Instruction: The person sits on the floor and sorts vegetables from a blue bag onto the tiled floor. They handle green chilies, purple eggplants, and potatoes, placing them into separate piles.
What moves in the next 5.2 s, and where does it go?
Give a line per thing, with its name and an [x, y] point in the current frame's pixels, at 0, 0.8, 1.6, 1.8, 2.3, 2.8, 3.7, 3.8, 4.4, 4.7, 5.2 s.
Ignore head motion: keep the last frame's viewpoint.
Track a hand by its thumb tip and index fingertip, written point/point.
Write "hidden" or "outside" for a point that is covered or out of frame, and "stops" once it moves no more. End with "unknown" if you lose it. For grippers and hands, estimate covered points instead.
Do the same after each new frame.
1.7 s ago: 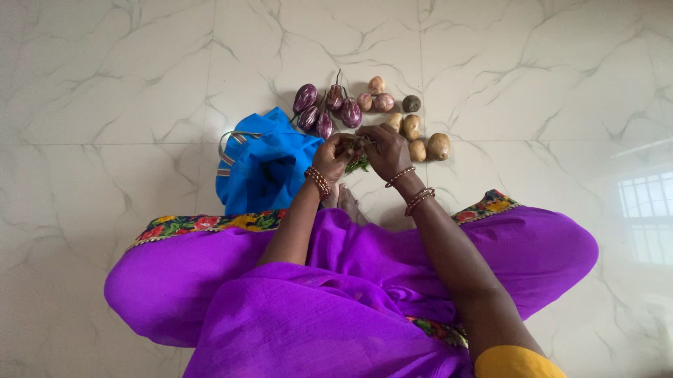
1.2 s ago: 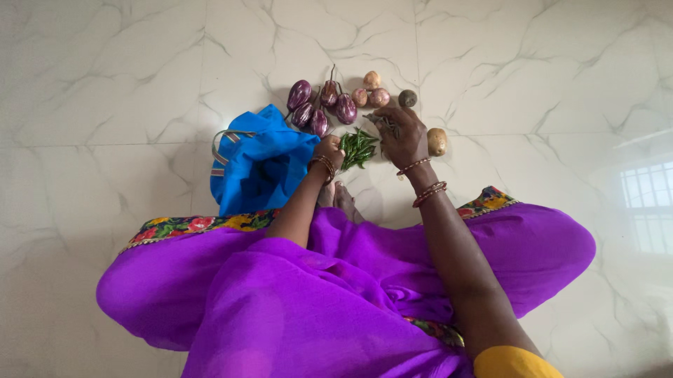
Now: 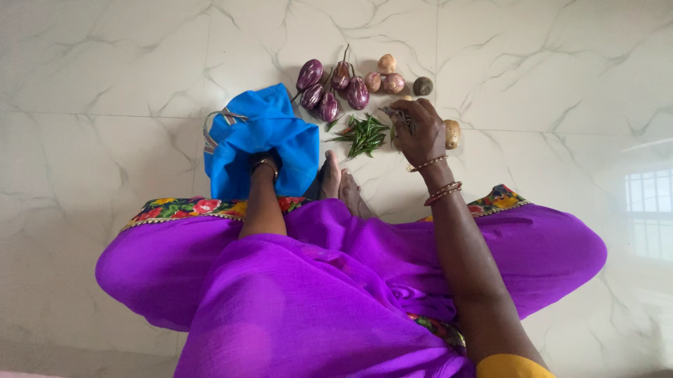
blue cloth bag: [261, 142] [264, 141] [211, 156] [213, 156] [206, 157] stops
bunch of chili stems: [397, 118] [398, 120] [393, 119] [388, 121] [388, 122] [388, 124] [380, 127] [379, 128] [367, 133] stops
handful of green chilies: hidden hidden hidden hidden hidden [316, 118] [359, 131] [358, 131] [357, 129] stops
left hand: [276, 148]/[272, 148] [265, 153]/[259, 152] [193, 147]/[181, 154] [219, 172]/[210, 173] [240, 146]/[239, 146] [309, 103]/[305, 107] [364, 138]/[365, 114] [362, 138]/[363, 113] [361, 134]/[362, 122] [362, 134]/[363, 122] [357, 129]/[358, 117]
right hand: [396, 119]/[395, 107] [394, 121]/[393, 108] [387, 118]/[386, 106] [387, 122]/[385, 109] [386, 123]/[385, 109] [381, 126]/[381, 113] [371, 130]/[372, 114] [369, 131]/[369, 117] [367, 134]/[365, 122] [366, 136]/[363, 125] [363, 138]/[362, 127]

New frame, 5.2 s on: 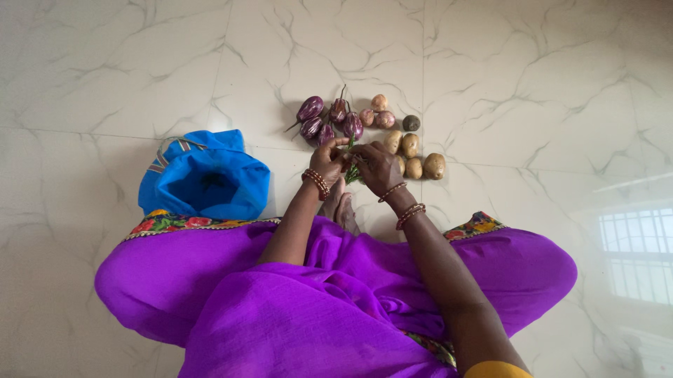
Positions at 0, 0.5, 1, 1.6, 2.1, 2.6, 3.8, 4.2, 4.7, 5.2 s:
bunch of chili stems: [356, 158] [372, 148] [361, 155] [353, 158] [363, 154] [365, 151] [358, 156] [353, 159] [359, 152] [366, 150]
left hand: [349, 155]/[350, 143] [356, 156]/[361, 145] [354, 160]/[358, 147] [352, 159]/[353, 147] [360, 164]/[362, 153] [358, 164]/[357, 154] [353, 162]/[354, 149] [351, 160]/[351, 146] [354, 164]/[357, 152] [360, 164]/[362, 158]
right hand: [355, 161]/[354, 151] [370, 147]/[370, 137] [359, 156]/[358, 147] [355, 160]/[353, 151] [362, 155]/[362, 145] [365, 154]/[364, 142] [359, 159]/[357, 147] [350, 173]/[352, 152] [374, 163]/[358, 148] [375, 157]/[364, 144]

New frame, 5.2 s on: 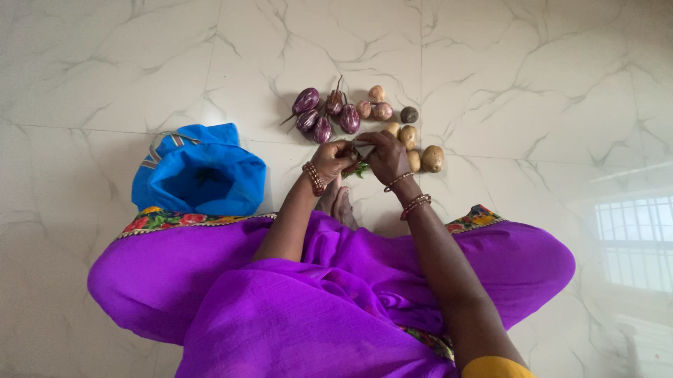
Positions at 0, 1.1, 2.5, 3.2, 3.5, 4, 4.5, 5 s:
bunch of chili stems: [363, 144] [358, 147] [362, 142] [357, 146] [351, 149] [347, 152] [352, 148] [361, 144]
left hand: [356, 158]/[359, 152] [352, 158]/[353, 147] [354, 155]/[357, 147] [354, 155]/[353, 144] [348, 156]/[347, 141] [342, 155]/[346, 141] [353, 156]/[354, 144] [354, 159]/[352, 146]
right hand: [372, 151]/[360, 138] [365, 153]/[356, 140] [376, 151]/[361, 135] [358, 147]/[357, 137] [354, 152]/[351, 142] [351, 154]/[349, 146] [355, 149]/[354, 140] [361, 145]/[358, 135]

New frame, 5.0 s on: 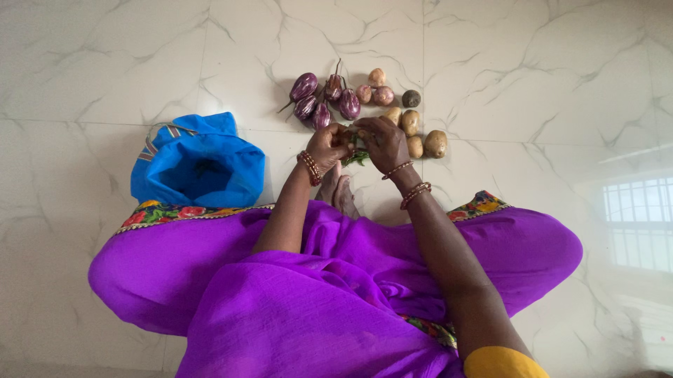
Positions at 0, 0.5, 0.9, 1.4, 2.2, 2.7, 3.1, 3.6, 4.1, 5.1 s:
blue cloth bag: [198, 162] [198, 162] [198, 162] [198, 162] [198, 162] [198, 162] [198, 162] [201, 164] [199, 164] [241, 153]
bunch of chili stems: [361, 132] [361, 133] [361, 132] [353, 136] [382, 121] [386, 121] [386, 122] [377, 122] stops
left hand: [354, 147]/[352, 134] [353, 148]/[351, 137] [346, 139]/[344, 128] [349, 140]/[349, 129] [341, 145]/[337, 136] [325, 134]/[325, 132] [253, 109]/[249, 106] [213, 178]/[211, 178] [244, 148]/[221, 135] [246, 153]/[219, 131]
right hand: [361, 133]/[357, 123] [362, 133]/[358, 126] [361, 133]/[358, 122] [357, 137]/[352, 128] [383, 121]/[381, 112] [387, 122]/[384, 113] [386, 122]/[383, 112] [376, 123]/[374, 113] [375, 127]/[373, 117] [377, 128]/[373, 119]

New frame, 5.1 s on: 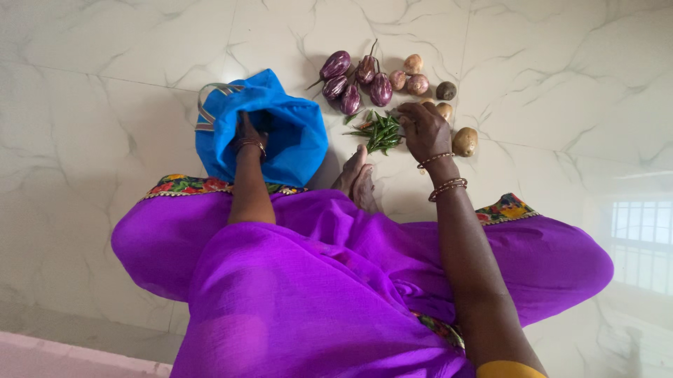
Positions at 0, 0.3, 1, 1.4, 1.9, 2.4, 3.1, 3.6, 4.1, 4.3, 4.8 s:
blue cloth bag: [261, 130] [242, 115] [242, 121] [255, 126] [256, 132] [252, 138] stops
bunch of chili stems: [403, 117] [401, 117] [403, 118] [403, 119] [403, 122] [404, 122] [410, 122] [396, 121] [383, 122] [373, 131] [381, 127]
handful of green chilies: hidden hidden hidden hidden hidden hidden [324, 116] [358, 114] [366, 121] stops
left hand: [265, 132]/[241, 106] [248, 99]/[228, 87] [242, 95]/[211, 81] [276, 137]/[265, 118] [267, 152]/[262, 141] [262, 158]/[260, 152] [328, 112]/[330, 105] [359, 119]/[359, 103] [369, 127]/[371, 112] [359, 126]/[359, 113] [367, 126]/[367, 116]
right hand: [404, 118]/[402, 109] [403, 118]/[401, 109] [405, 119]/[403, 109] [405, 121]/[402, 112] [406, 124]/[403, 115] [405, 125]/[402, 116] [411, 123]/[409, 111] [392, 126]/[393, 113] [386, 127]/[389, 113] [375, 136]/[376, 127] [381, 130]/[383, 122]

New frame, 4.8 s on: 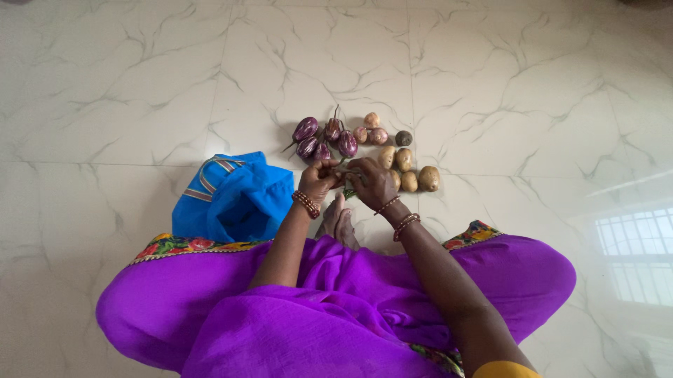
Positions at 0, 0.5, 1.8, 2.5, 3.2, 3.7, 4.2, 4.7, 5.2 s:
left hand: [339, 173]/[338, 164] [344, 179]/[342, 165] [338, 177]/[338, 173] [347, 189]/[339, 182] [346, 187]/[341, 181] [339, 179]/[338, 169] [339, 178]/[340, 169] [343, 181]/[343, 173] [345, 181]/[346, 171]

